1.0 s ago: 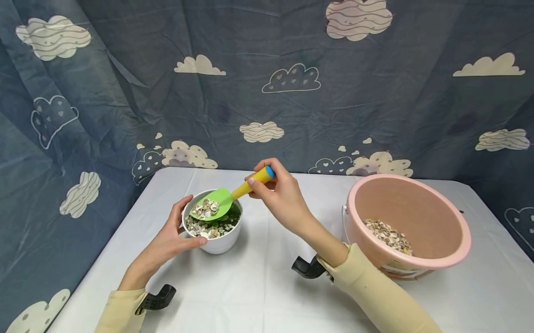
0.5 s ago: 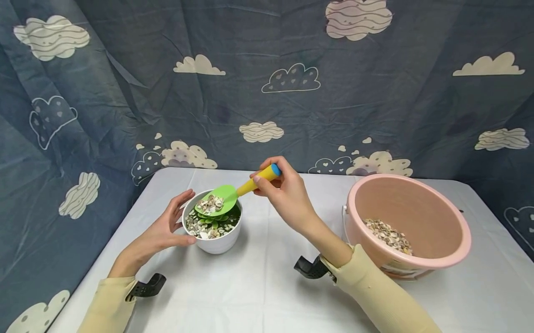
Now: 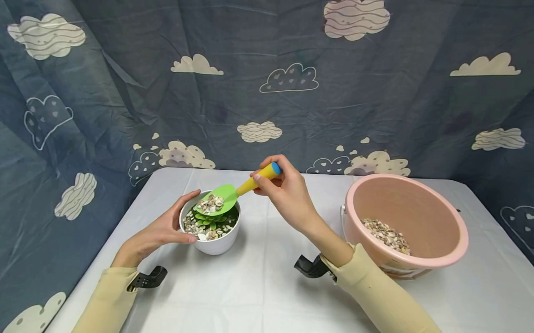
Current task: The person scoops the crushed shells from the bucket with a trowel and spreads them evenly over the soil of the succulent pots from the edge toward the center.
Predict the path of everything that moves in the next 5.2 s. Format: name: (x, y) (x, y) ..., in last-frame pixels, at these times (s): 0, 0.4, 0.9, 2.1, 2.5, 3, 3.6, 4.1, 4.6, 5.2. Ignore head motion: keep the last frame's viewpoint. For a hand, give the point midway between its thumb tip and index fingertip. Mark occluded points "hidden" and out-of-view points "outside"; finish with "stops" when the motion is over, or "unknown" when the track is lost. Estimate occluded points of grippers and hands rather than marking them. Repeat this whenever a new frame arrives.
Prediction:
right hand: (265, 172) (256, 172) (248, 175) (255, 175) (261, 172) (266, 172) (258, 170) (250, 172) (251, 171) (264, 170)

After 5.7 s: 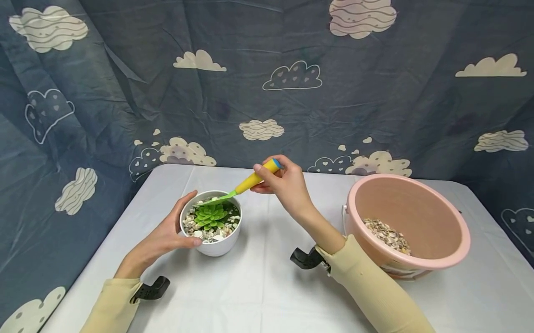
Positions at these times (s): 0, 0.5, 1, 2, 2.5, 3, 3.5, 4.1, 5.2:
green trowel with yellow handle: (237, 190) (240, 191) (243, 194) (260, 194) (293, 189) (340, 186) (380, 187) (419, 188) (436, 199)
left hand: (208, 215) (208, 216) (208, 215) (204, 201) (217, 193) (240, 194) (267, 198) (309, 220) (341, 211)
right hand: (266, 167) (272, 169) (277, 174) (304, 181) (342, 181) (396, 182) (442, 183) (483, 187) (490, 190)

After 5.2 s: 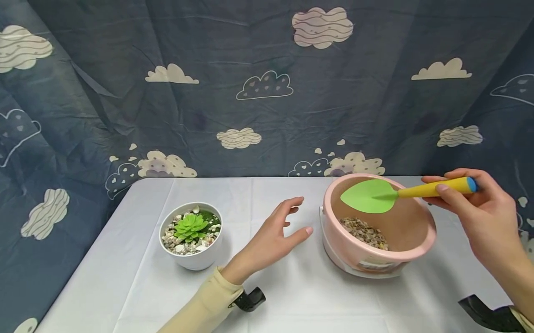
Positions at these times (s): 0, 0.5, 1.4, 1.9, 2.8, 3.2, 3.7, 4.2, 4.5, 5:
green trowel with yellow handle: (400, 193) (393, 198) (379, 199) (388, 210) (387, 226) (383, 229) (376, 226) (372, 223) (368, 219) (372, 209)
left hand: (315, 211) (337, 203) (345, 202) stops
right hand: (444, 182) (425, 191) (396, 189) (395, 189) (390, 196) (388, 199) (380, 195) (377, 191) (382, 187) (394, 180)

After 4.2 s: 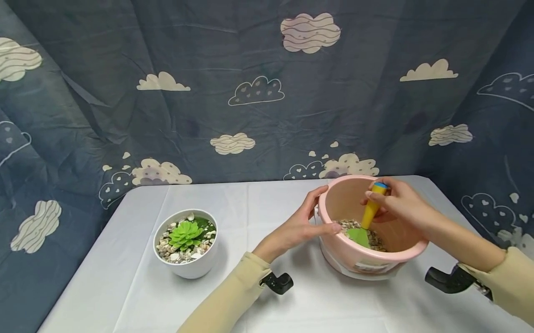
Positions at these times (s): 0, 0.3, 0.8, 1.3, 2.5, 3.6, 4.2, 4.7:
green trowel with yellow handle: (366, 224) (363, 220) (366, 209) (377, 209) (399, 211) (406, 207) (399, 201) (377, 198)
left hand: (340, 204) (341, 204) (340, 204) (339, 204) (338, 203) (330, 203) (315, 204) (296, 203)
right hand: (370, 191) (375, 187) (387, 180) (412, 184) (448, 193) (463, 194) (452, 186) (428, 181)

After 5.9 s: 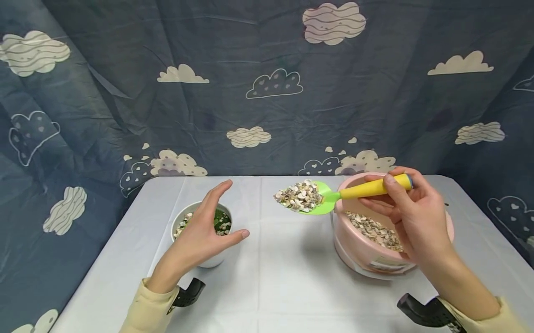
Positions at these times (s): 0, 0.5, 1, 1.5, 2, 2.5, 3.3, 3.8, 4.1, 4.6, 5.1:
green trowel with yellow handle: (341, 193) (327, 195) (309, 199) (288, 200) (270, 196) (258, 194) (245, 190) (241, 190) (233, 196) (229, 198) (228, 197)
left hand: (247, 205) (216, 215) (203, 224) stops
right hand: (391, 178) (375, 178) (353, 181) (329, 182) (309, 179) (295, 176) (278, 171) (273, 170) (264, 173) (258, 173) (255, 174)

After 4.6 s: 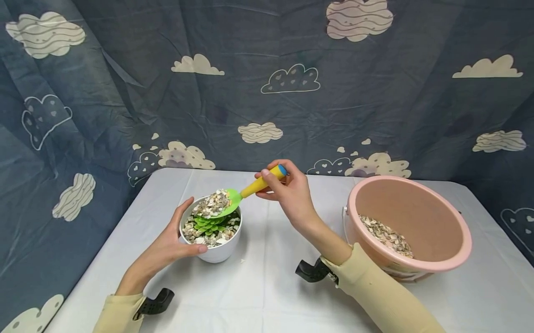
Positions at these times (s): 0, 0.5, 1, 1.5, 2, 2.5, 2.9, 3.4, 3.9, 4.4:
right hand: (272, 171) (269, 171) (268, 171) (263, 173) (261, 174) (260, 174) (260, 175) (265, 179) (272, 178) (280, 174)

